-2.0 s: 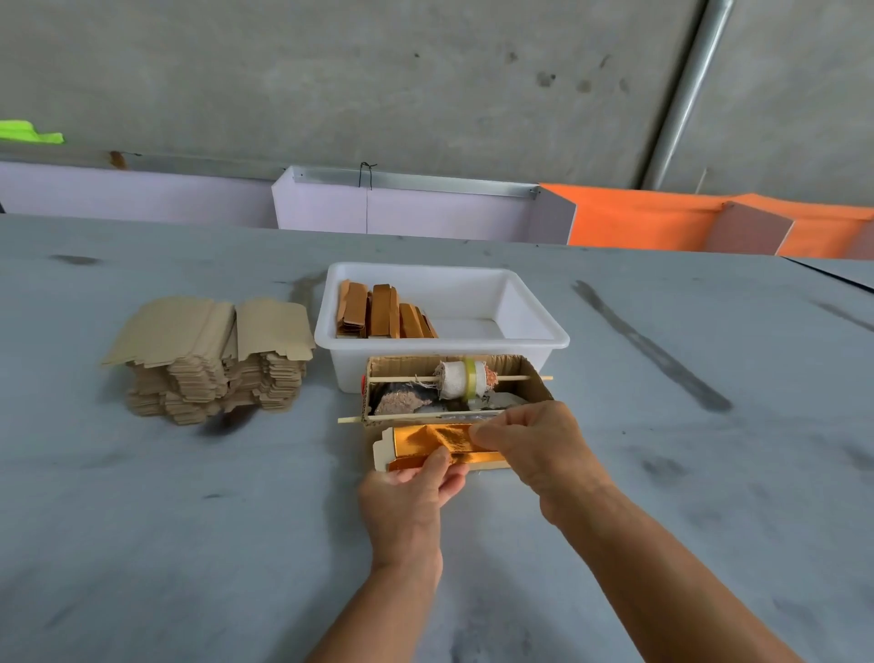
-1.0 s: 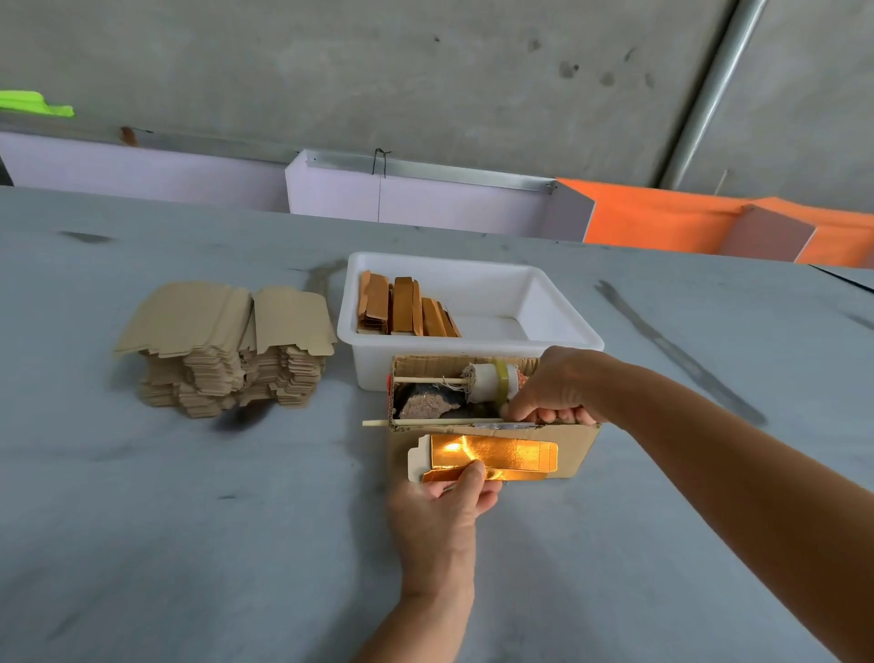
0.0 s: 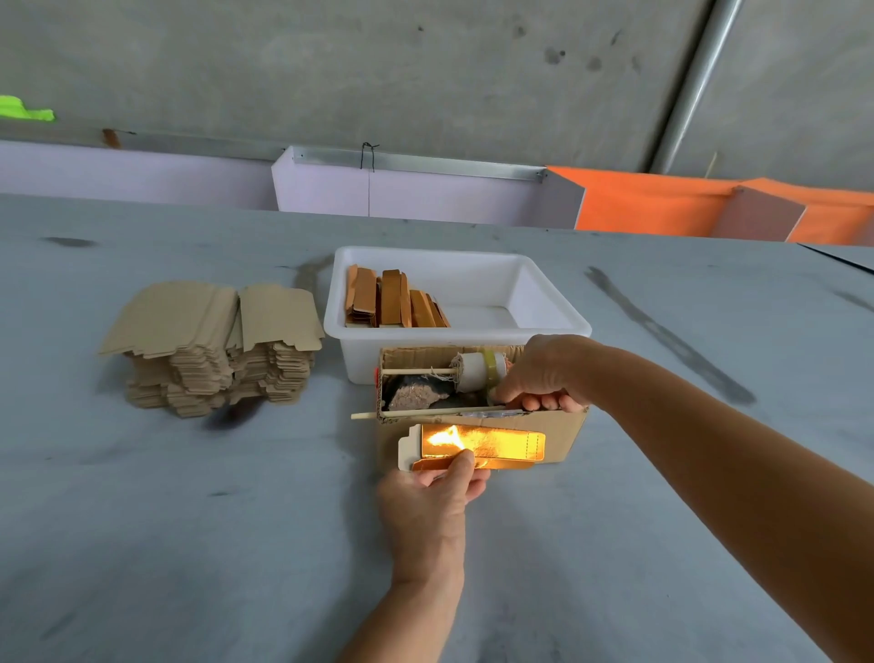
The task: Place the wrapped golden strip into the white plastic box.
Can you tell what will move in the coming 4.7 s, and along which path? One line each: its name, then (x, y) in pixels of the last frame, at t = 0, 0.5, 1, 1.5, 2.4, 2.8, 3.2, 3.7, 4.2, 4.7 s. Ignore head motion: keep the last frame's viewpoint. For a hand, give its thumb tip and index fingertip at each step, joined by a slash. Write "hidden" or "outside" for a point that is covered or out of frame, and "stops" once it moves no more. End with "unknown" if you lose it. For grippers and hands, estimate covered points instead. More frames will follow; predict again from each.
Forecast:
left hand: (468, 451)/(467, 455) (468, 452)/(466, 454) (470, 450)/(471, 456) (470, 449)/(465, 459) (473, 451)/(457, 453) (471, 450)/(455, 452) (471, 451)/(459, 448) (473, 455)/(471, 450) (477, 461)/(469, 449) (483, 468)/(479, 460)
right hand: (491, 398)/(516, 399) (510, 412)/(520, 398) (509, 401)/(521, 392) (511, 408)/(525, 418) (496, 430)/(491, 446) (495, 439)/(492, 455) (495, 438)/(491, 457) (511, 456)/(507, 475) (497, 481)/(490, 497) (497, 485)/(489, 503)

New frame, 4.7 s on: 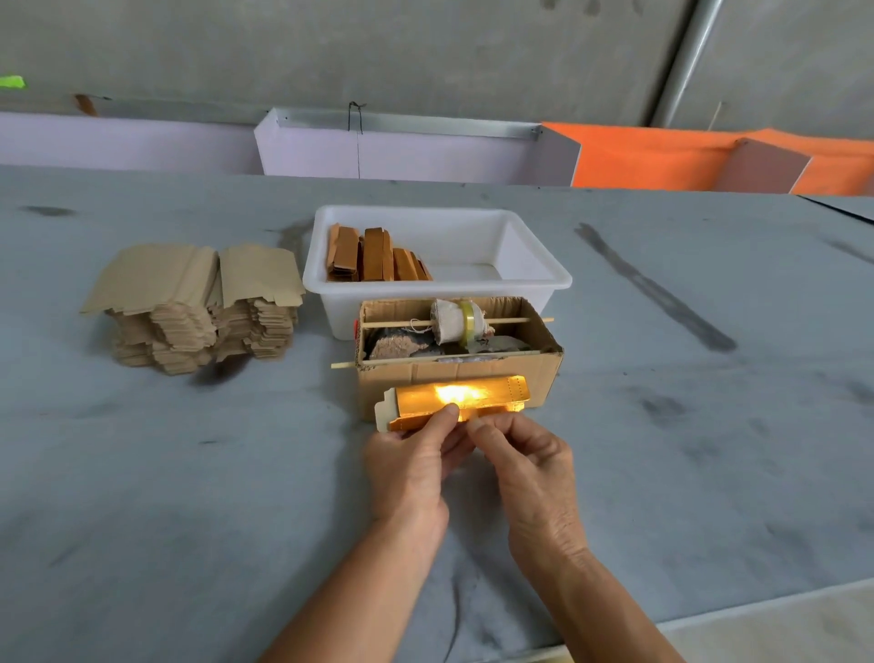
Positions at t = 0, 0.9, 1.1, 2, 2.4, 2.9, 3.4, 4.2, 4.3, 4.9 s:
gold foil folded carton: (456, 398) (451, 403) (451, 401) (450, 400) (451, 396) (453, 392) (468, 398) (480, 409) stops
left hand: (459, 411)/(455, 403) (458, 406)/(452, 400) (458, 406)/(449, 399) (457, 407)/(447, 399) (456, 405)/(442, 394) (458, 396)/(440, 389) (476, 406)/(451, 394) (481, 423)/(489, 432) (465, 412)/(467, 421) (427, 396)/(422, 405)
right hand: (471, 424)/(463, 440) (464, 425)/(461, 441) (465, 425)/(463, 441) (458, 428)/(452, 440) (456, 420)/(450, 436) (459, 407)/(455, 427) (468, 411)/(483, 421) (465, 407)/(483, 421) (464, 408)/(479, 417) (471, 406)/(484, 414)

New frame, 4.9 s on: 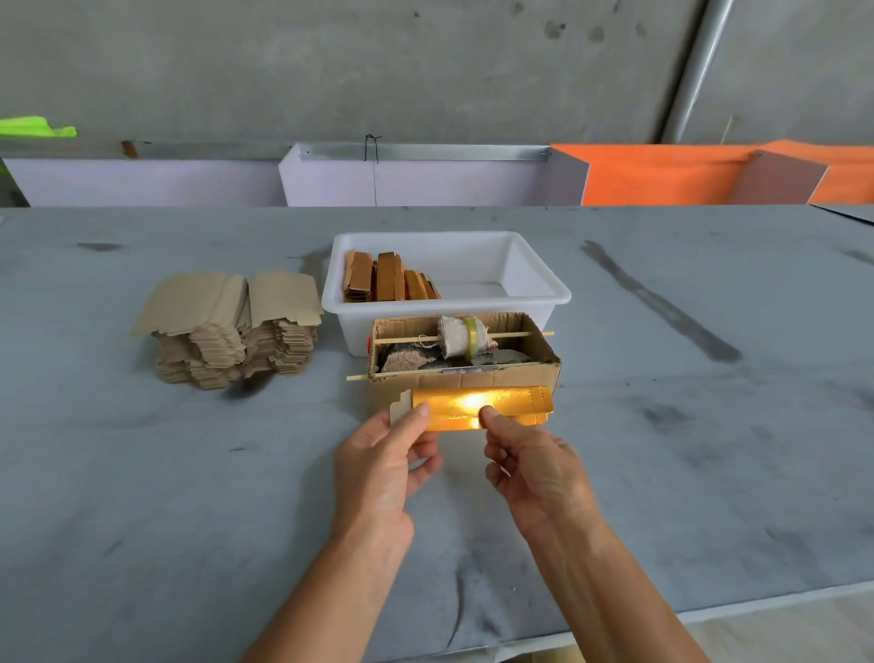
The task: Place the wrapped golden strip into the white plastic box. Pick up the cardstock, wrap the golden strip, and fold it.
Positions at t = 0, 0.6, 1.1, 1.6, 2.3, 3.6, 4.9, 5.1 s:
gold foil folded carton: (475, 407) (442, 350) (405, 296) (393, 253) (398, 275) (415, 286) stops
gold and tan cardstock carton blank: (284, 298) (284, 298) (284, 298) (284, 298) (284, 298) (277, 296) (453, 472) (457, 476)
left hand: (431, 404)/(427, 412) (392, 381)/(394, 387) (374, 325)/(378, 332) (357, 312)/(362, 303) (361, 305)/(371, 301) (225, 367)/(224, 341) (399, 491)/(397, 503) (411, 516)/(406, 521)
right hand: (473, 412)/(484, 420) (425, 377)/(426, 390) (405, 304)/(417, 299) (404, 269)/(404, 250) (406, 277)/(402, 285) (295, 251)/(293, 259) (491, 486)/(493, 502) (494, 516)/(487, 518)

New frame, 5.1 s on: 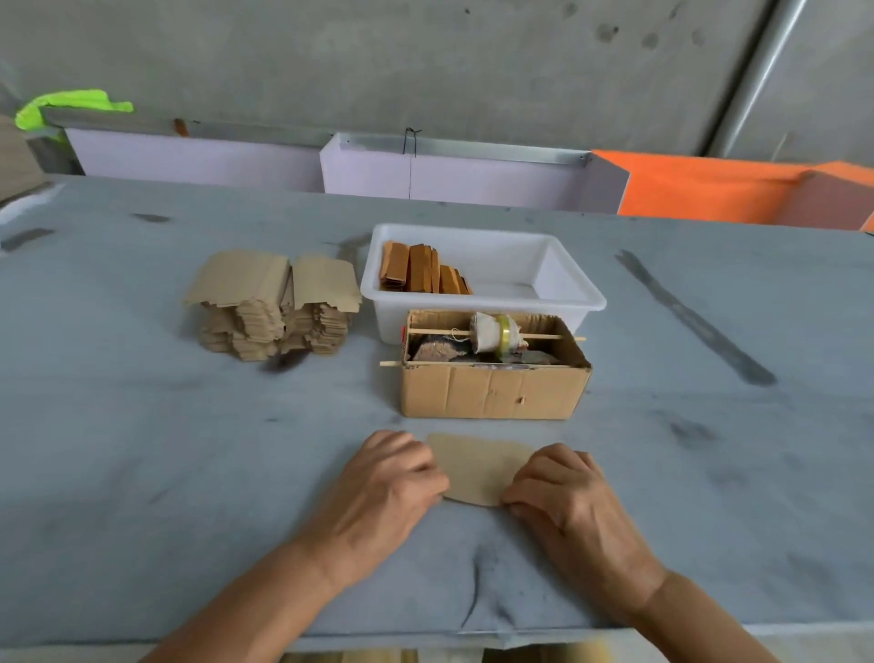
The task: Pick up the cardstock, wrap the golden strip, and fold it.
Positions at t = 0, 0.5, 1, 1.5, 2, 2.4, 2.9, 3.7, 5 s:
gold and tan cardstock carton blank: (479, 469) (481, 469) (480, 470) (485, 468) (485, 468) (487, 468) (483, 474) (469, 483) (475, 484)
left hand: (433, 501)/(429, 505) (452, 475)/(441, 485) (447, 477)/(421, 471) (458, 527)/(462, 551) (413, 562)/(449, 533) (453, 430)/(444, 408) (462, 447)/(446, 433) (443, 434)/(456, 436) (408, 460)/(443, 452)
right hand: (514, 510)/(507, 512) (517, 478)/(510, 484) (507, 496)/(518, 489) (527, 517)/(524, 528) (549, 529)/(531, 529) (527, 444)/(520, 443) (511, 452)/(500, 449) (498, 437)/(484, 442) (546, 477)/(502, 464)

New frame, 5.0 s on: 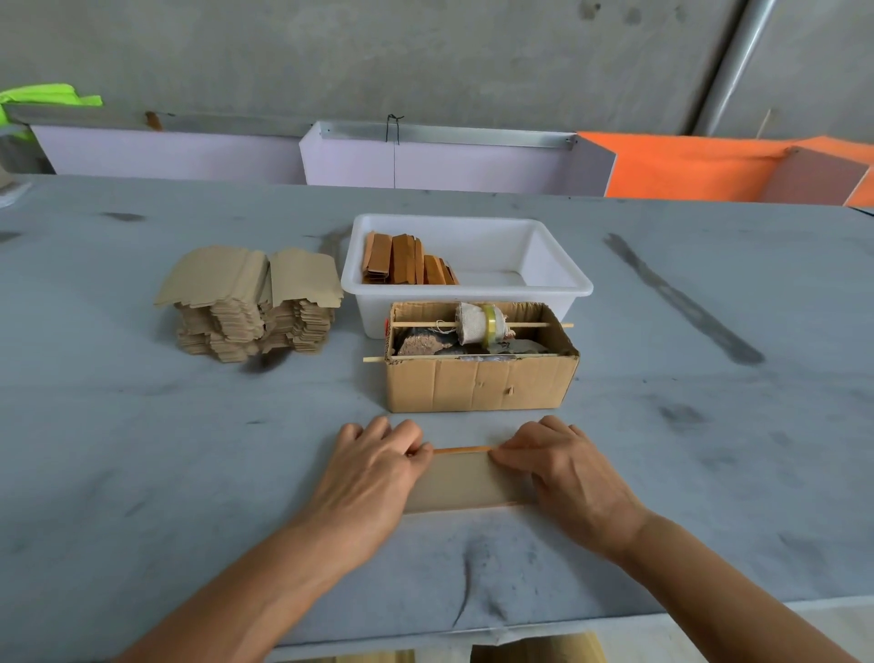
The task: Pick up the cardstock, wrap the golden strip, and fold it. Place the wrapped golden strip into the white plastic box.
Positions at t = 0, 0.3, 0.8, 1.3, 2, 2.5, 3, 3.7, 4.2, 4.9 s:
gold and tan cardstock carton blank: (464, 478) (460, 483) (481, 432) (497, 410) (487, 379) (490, 383) (476, 388) (470, 392) (462, 385) (472, 381)
left hand: (394, 457)/(431, 447) (425, 452)/(440, 440) (417, 433)/(430, 433) (463, 405)/(459, 397) (447, 384)/(452, 386) (447, 399)/(445, 406) (454, 400)/(448, 407) (451, 407)/(444, 396) (458, 401)/(433, 378) (438, 391)/(445, 379)
right hand: (536, 467)/(492, 457) (497, 500)/(490, 458) (529, 442)/(532, 453) (549, 397)/(546, 413) (531, 398)/(521, 400) (536, 398)/(523, 407) (508, 418)/(509, 414) (502, 420)/(519, 400) (490, 409)/(521, 380) (513, 415)/(515, 393)

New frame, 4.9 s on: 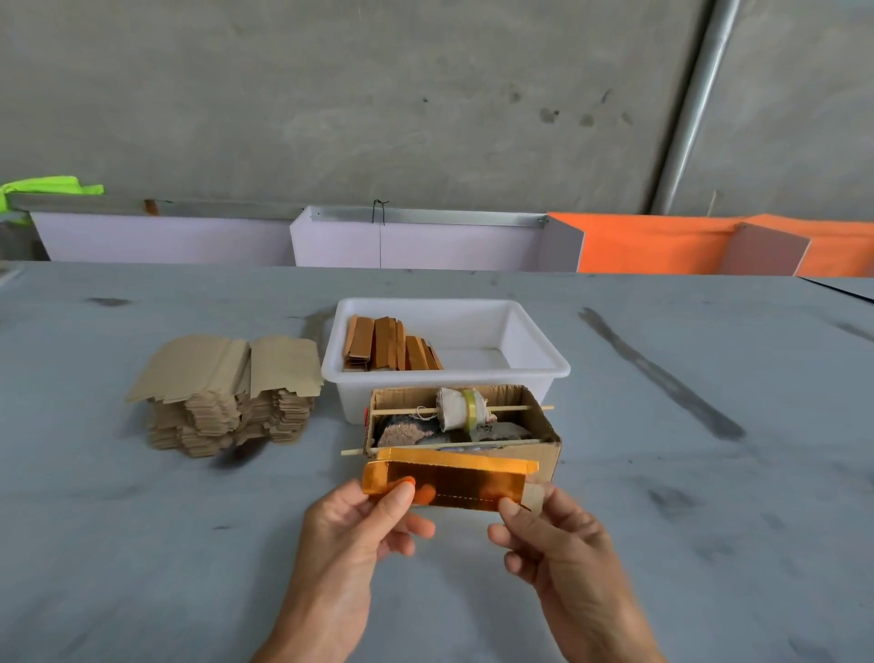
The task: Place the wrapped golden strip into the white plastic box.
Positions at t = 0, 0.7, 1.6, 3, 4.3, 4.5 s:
gold and tan cardstock carton blank: (452, 480) (452, 504) (484, 490) (489, 502) (444, 497) (440, 490)
left hand: (417, 492)/(423, 479) (415, 487)/(412, 485) (445, 528)/(445, 475) (469, 541)/(464, 499) (440, 507)/(430, 494) (434, 494)/(424, 485)
right hand: (495, 517)/(497, 491) (491, 548)/(499, 530) (508, 530)/(517, 480) (489, 519)/(492, 522) (481, 508)/(475, 516) (497, 492)/(485, 510)

